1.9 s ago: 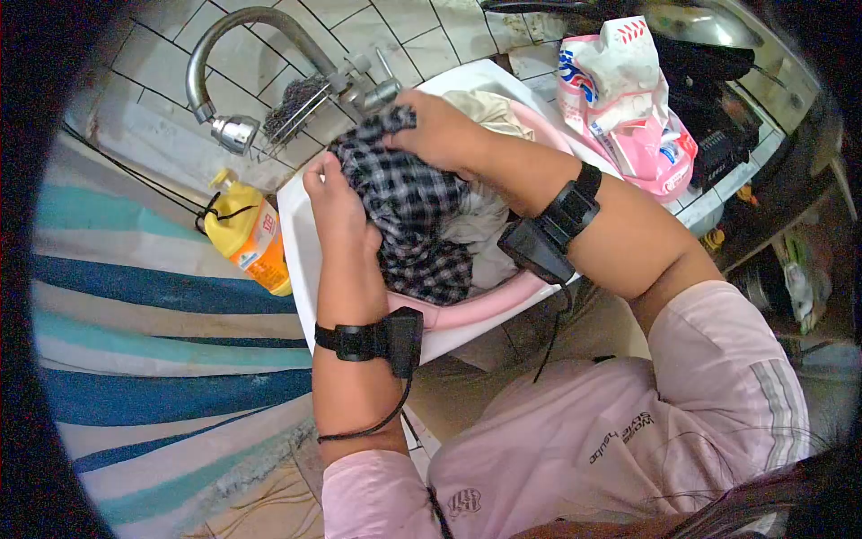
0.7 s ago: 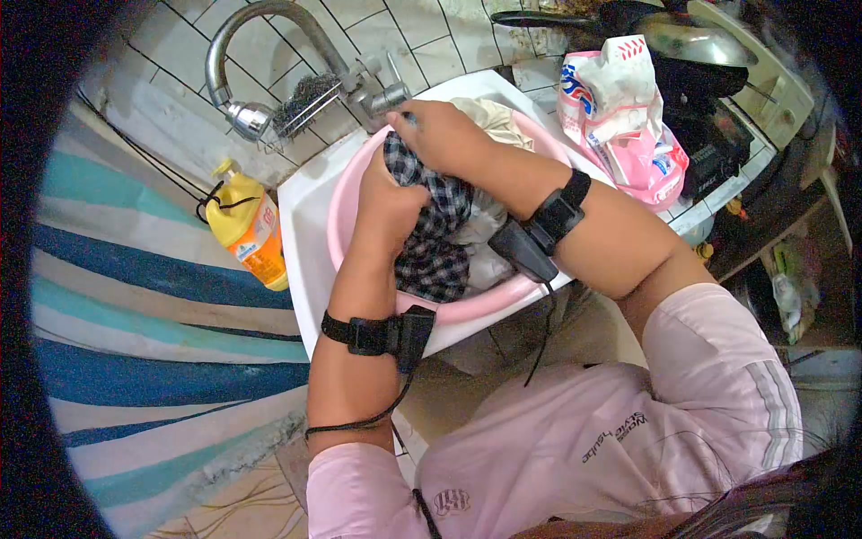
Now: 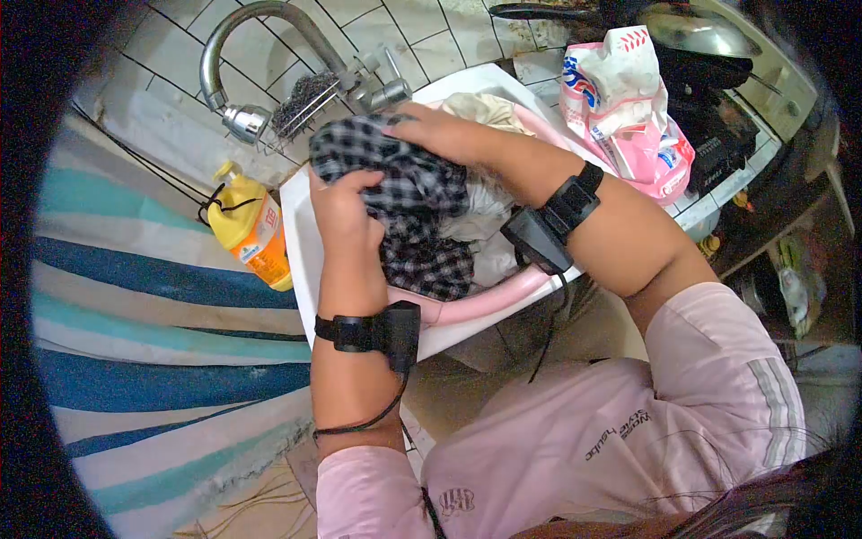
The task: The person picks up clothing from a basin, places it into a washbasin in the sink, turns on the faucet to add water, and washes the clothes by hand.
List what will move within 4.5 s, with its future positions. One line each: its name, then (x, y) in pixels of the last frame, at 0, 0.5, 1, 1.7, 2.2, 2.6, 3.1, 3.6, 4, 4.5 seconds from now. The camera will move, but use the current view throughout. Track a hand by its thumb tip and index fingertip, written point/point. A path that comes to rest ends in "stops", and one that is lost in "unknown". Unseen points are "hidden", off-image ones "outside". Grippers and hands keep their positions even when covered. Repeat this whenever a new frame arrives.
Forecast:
black and white plaid garment: (411, 202) (420, 205) (427, 232) (393, 218) (421, 215) (422, 218) (428, 229) (429, 243) (424, 234) (428, 230)
left hand: (377, 170)/(342, 131) (354, 126)/(386, 120) (354, 137)/(384, 133) (296, 167)/(317, 147) (368, 133)/(388, 130) (362, 128)/(389, 126) (358, 126)/(392, 120) (340, 143)/(372, 136) (342, 138)/(372, 135) (360, 133)/(383, 141)
right hand: (385, 130)/(391, 117) (379, 133)/(372, 113) (363, 148)/(377, 147) (394, 205)/(366, 145) (399, 139)/(377, 109) (387, 111)/(392, 109) (367, 138)/(380, 137) (359, 165)/(362, 140) (379, 145)/(385, 131) (389, 150)/(389, 138)

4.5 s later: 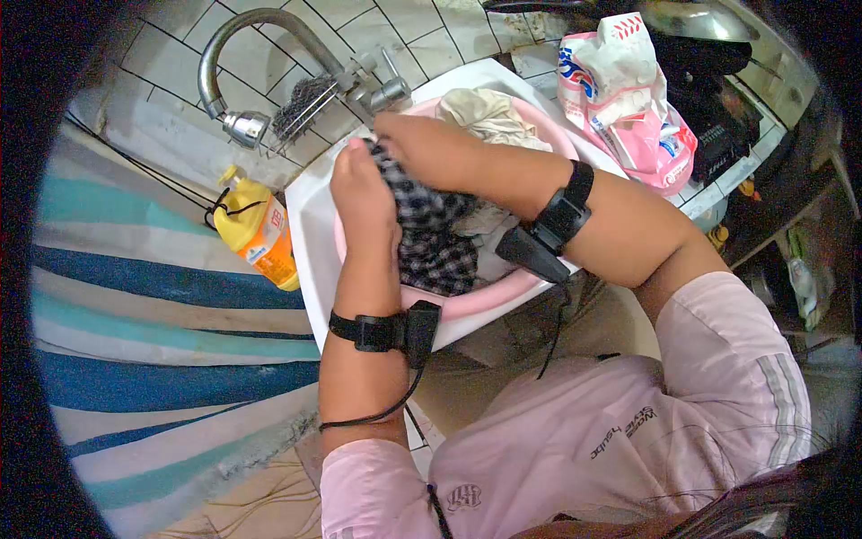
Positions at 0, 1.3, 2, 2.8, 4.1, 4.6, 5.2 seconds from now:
black and white plaid garment: (428, 226) (406, 211) (426, 216) (432, 218) (431, 183) (428, 181) (426, 199)
left hand: (357, 133)/(381, 140) (316, 149)/(341, 138) (354, 133)/(382, 126) (369, 129)/(396, 123) (379, 137)/(386, 134) (390, 151)/(386, 140) (356, 127)/(378, 122)
right hand: (388, 148)/(387, 137) (406, 151)/(387, 125) (375, 129)/(389, 127) (380, 123)/(392, 126) (416, 68)/(419, 64) (427, 74)/(422, 57) (402, 123)/(381, 103)

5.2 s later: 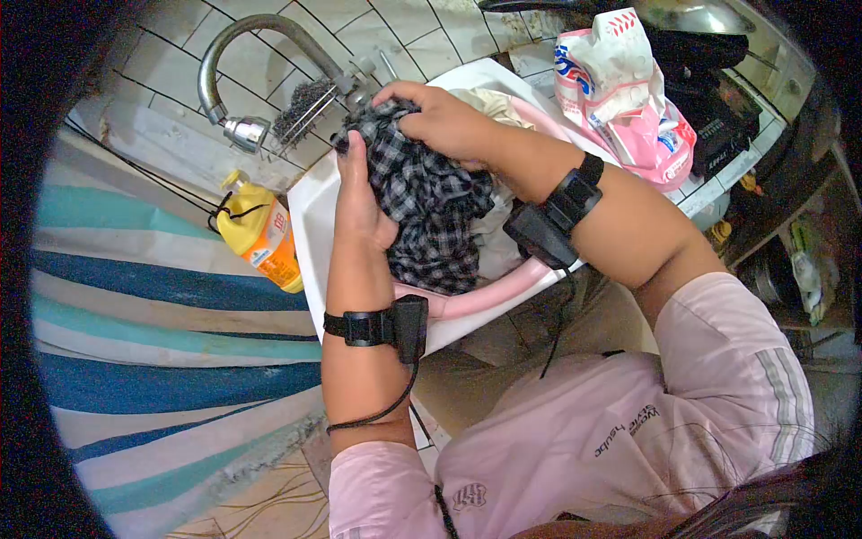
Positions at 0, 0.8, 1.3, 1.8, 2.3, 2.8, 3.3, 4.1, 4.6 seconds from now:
black and white plaid garment: (426, 199) (433, 206) (407, 217) (411, 203) (424, 210) (428, 222) (430, 220) (426, 227) (431, 233)
left hand: (355, 130)/(376, 124) (395, 139)/(372, 126) (341, 169)/(319, 159) (361, 161)/(332, 140) (391, 144)/(372, 123) (355, 135)/(389, 124) (353, 133)/(382, 126) (391, 192)/(394, 187) (408, 207)/(409, 216)
right hand: (400, 125)/(379, 105) (396, 113)/(401, 105) (470, 218)/(431, 196) (379, 119)/(382, 101) (375, 140)/(369, 130) (363, 146)/(380, 134) (372, 133)/(385, 133) (387, 149)/(380, 115) (389, 158)/(385, 141)

